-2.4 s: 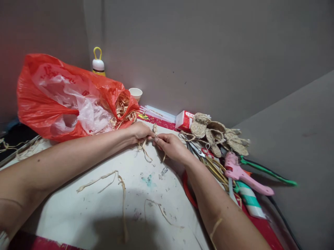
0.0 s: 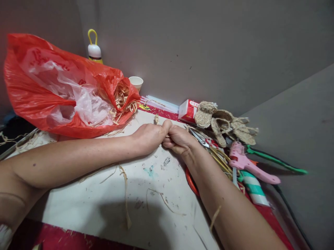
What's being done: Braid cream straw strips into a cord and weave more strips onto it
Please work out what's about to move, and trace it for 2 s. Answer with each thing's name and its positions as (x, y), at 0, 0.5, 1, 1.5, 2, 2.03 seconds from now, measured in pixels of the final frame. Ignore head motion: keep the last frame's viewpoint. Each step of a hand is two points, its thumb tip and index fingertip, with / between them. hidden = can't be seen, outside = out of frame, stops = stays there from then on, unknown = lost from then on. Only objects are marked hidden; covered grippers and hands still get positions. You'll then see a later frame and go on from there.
braided cream straw cord: (157, 122) (156, 124) (162, 142) (158, 133) stops
left hand: (163, 138)/(167, 134) (163, 147)/(170, 142) (168, 128)/(171, 129) (158, 130)/(158, 133) stops
right hand: (158, 131)/(169, 133) (157, 131)/(159, 133) (160, 130)/(161, 134) (158, 131)/(160, 135) stops

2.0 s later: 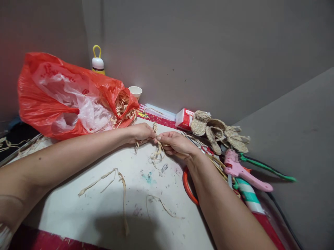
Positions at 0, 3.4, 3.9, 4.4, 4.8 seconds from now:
braided cream straw cord: (156, 140) hidden (143, 143) (149, 136) (152, 141)
cream straw strip: (124, 201) (126, 165) (141, 139) (154, 135) (154, 144)
right hand: (156, 138)/(156, 143) (113, 165)/(115, 156) (139, 138)/(135, 134) (150, 132)/(156, 141) (156, 143)/(161, 147)

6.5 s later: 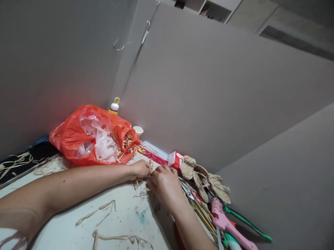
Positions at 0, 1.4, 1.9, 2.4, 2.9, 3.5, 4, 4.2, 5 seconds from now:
braided cream straw cord: (150, 169) (152, 175) (152, 174) (152, 174) (151, 174) (151, 174) (154, 174) (153, 174) (153, 171)
right hand: (152, 178)/(152, 178) (157, 176)/(160, 182) (156, 173)/(157, 180) (154, 172)/(153, 180) (155, 175)/(155, 181) (155, 174)/(158, 183) (158, 175)/(161, 183) (158, 175)/(160, 181) (157, 171)/(154, 159)

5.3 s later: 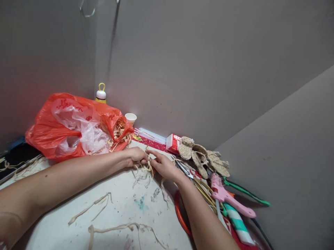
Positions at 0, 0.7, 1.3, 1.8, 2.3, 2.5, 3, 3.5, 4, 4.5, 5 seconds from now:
right hand: (152, 161)/(146, 153) (150, 159)/(155, 165) (148, 163)/(149, 168) (150, 161)/(150, 167) (146, 163)/(147, 161) (147, 163)/(148, 162) (148, 164)/(149, 164) (149, 166)/(150, 162) (149, 165)/(153, 166) (152, 163)/(156, 167) (150, 164)/(152, 167)

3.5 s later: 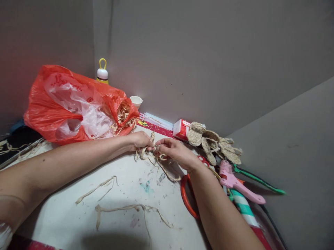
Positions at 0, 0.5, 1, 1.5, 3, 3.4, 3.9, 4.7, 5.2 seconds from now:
left hand: (153, 147)/(153, 149) (155, 147)/(154, 150) (155, 147)/(154, 149) (150, 148)/(153, 151) (148, 192)/(151, 194) (153, 146)/(154, 147) (151, 149)/(154, 153) (153, 146)/(151, 152) (153, 149)/(155, 152)
right hand: (155, 151)/(156, 147) (155, 150)/(159, 151) (158, 148)/(162, 152) (155, 149)/(158, 152) (155, 147)/(155, 151) (156, 146)/(157, 150) (155, 148)/(157, 152) stops

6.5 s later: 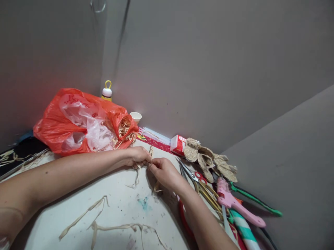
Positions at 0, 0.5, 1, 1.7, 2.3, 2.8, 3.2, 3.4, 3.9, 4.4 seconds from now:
right hand: (149, 166)/(151, 173) (152, 168)/(149, 170) (149, 185)/(150, 193) (155, 165)/(150, 153) (176, 154)/(176, 152) (159, 156)/(159, 159) (149, 163)/(152, 164) (153, 165)/(154, 166) (167, 159)/(169, 161) (149, 161)/(150, 168)

